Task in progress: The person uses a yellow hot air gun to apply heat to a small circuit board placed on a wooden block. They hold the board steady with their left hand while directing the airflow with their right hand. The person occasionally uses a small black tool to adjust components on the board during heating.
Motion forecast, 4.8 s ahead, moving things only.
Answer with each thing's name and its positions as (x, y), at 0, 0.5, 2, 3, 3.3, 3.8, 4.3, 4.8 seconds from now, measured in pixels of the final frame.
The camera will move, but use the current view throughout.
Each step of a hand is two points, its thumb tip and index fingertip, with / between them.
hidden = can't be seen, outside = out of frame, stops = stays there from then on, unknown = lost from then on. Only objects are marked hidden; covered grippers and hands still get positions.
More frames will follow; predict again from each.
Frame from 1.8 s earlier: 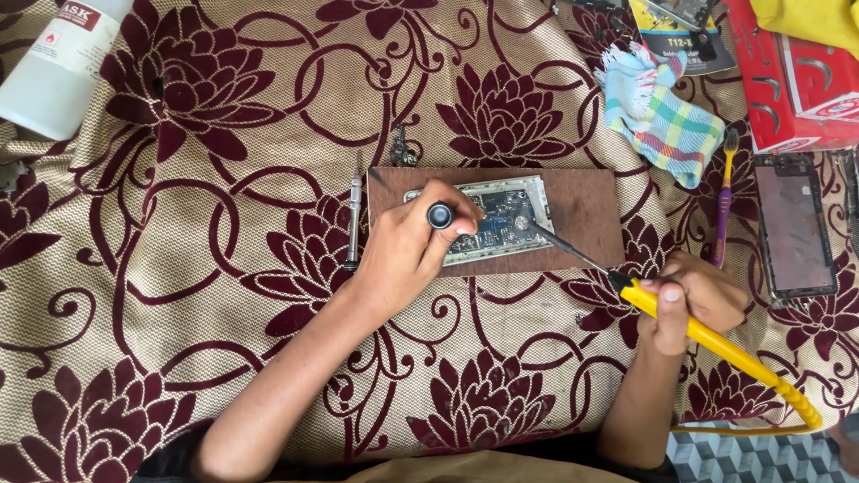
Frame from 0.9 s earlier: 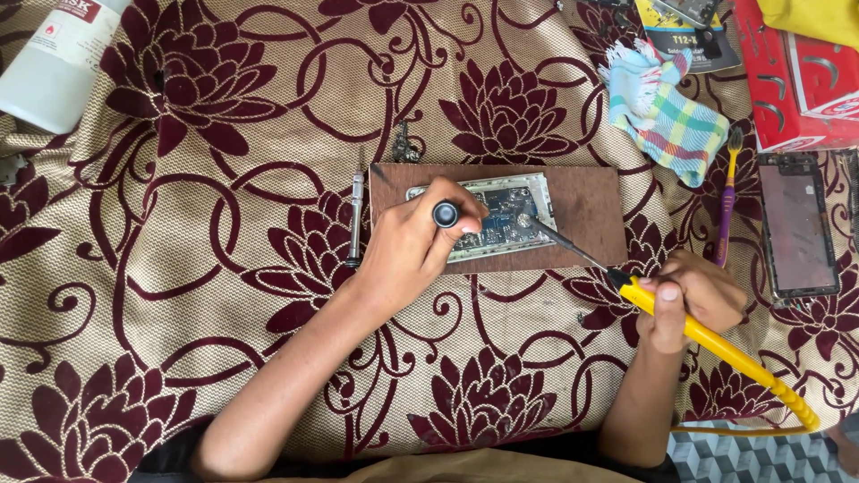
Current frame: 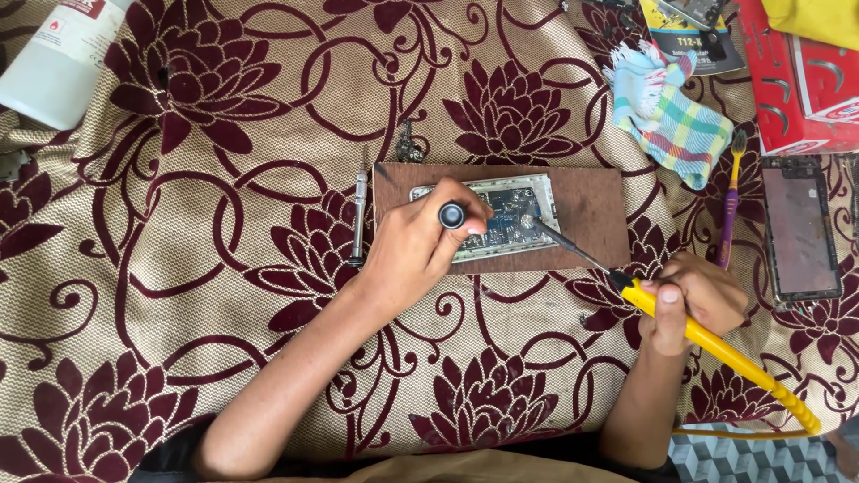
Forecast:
right hand: (675, 291)/(654, 284) (673, 289)/(651, 282) (670, 290)/(653, 289) (662, 290)/(659, 300) (658, 289)/(660, 302) (663, 287)/(660, 295) (662, 284)/(664, 299) (659, 278)/(667, 300)

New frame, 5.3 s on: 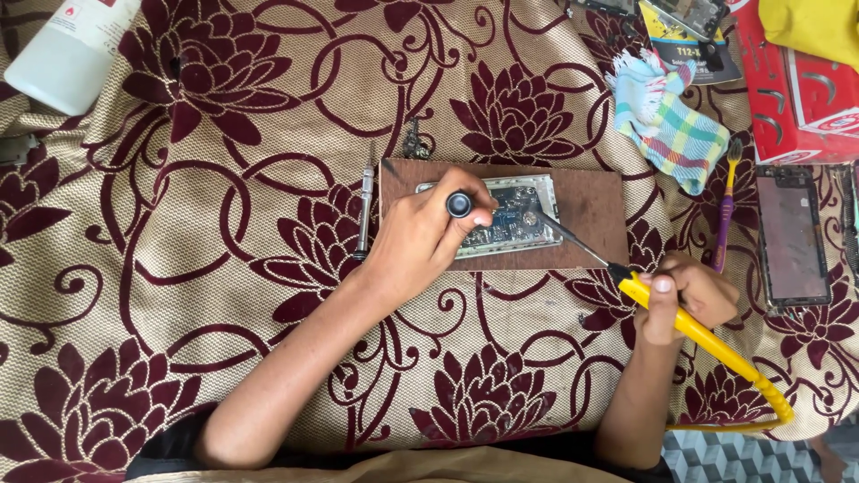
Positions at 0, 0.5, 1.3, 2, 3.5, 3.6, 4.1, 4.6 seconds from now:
yellow soldering iron: (686, 323) (679, 321) (675, 327) (662, 341) (684, 339) stops
right hand: (667, 278)/(659, 289) (659, 272)/(657, 291) (653, 278)/(656, 298) (627, 295)/(645, 315) (673, 307)/(642, 296) (671, 309)/(642, 298) (664, 305)/(638, 295) (661, 301)/(641, 298)

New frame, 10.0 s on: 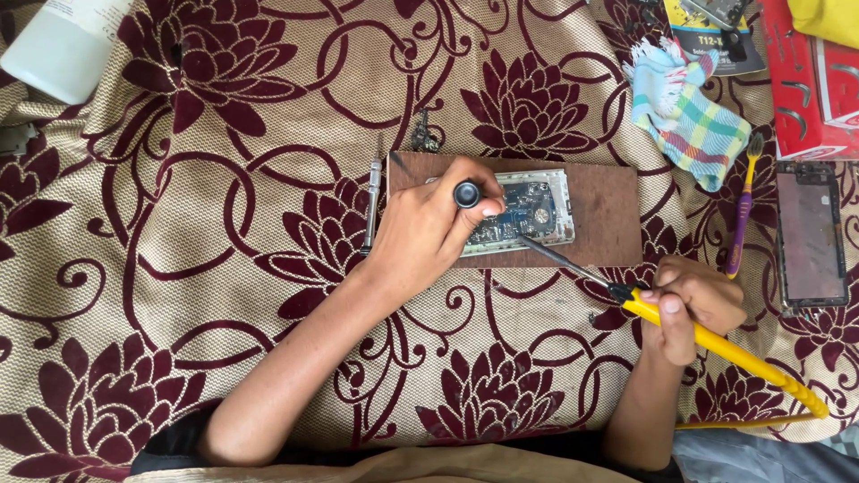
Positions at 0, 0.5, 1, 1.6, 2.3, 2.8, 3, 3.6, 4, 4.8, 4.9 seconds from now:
yellow soldering iron: (702, 335) (702, 336) (688, 336) (681, 334) (679, 333) (686, 335) (674, 331) (672, 335) stops
right hand: (677, 299)/(658, 301) (676, 299)/(659, 301) (662, 299)/(651, 306) (651, 298)/(641, 305) (647, 298)/(640, 305) (660, 301)/(648, 305) (647, 298)/(635, 300) (644, 299)/(641, 307) (643, 301)/(641, 311) (640, 302)/(634, 307) (641, 302)/(633, 309)

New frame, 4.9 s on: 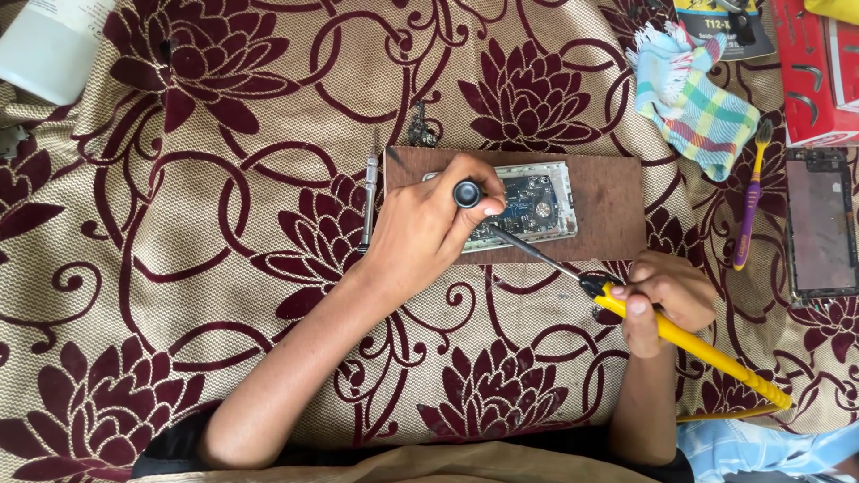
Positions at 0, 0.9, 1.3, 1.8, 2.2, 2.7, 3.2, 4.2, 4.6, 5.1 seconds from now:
small screwdriver with round black cap: (467, 193) (459, 188) (457, 172) (465, 182) (467, 178) (470, 182) (474, 183) (483, 183) (501, 174) (509, 183)
left hand: (499, 200)/(487, 188) (490, 188)/(483, 182) (478, 181)/(471, 176) (482, 183)/(482, 182) (483, 182)/(482, 180) (488, 188)/(491, 179) (489, 187)/(494, 181) (497, 199)/(495, 182) (502, 191)/(507, 183) (503, 192)/(511, 193)
right hand: (643, 297)/(635, 303) (633, 300)/(632, 310) (633, 298)/(635, 309) (629, 298)/(631, 307) (629, 296)/(637, 308) (621, 299)/(622, 305) (626, 286)/(636, 301) (628, 286)/(638, 302) (629, 284)/(640, 302) (649, 306)/(633, 298)

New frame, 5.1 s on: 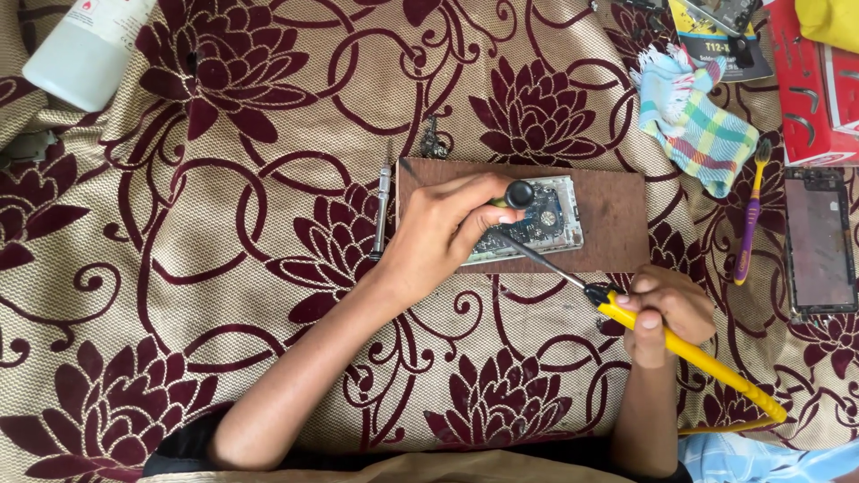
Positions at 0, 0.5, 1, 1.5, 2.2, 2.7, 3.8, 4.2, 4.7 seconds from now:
yellow soldering iron: (674, 343) (670, 345) (665, 347) (666, 347) (659, 350) stops
left hand: (510, 204)/(519, 205) (506, 203)/(513, 195) (512, 208)/(525, 202) (521, 214)/(522, 218) (522, 218)/(523, 216) stops
right hand: (652, 319)/(636, 310) (642, 320)/(628, 314) (634, 310)/(632, 322) (633, 312)/(630, 320) (622, 314)/(628, 327) (630, 318)/(631, 328) stops

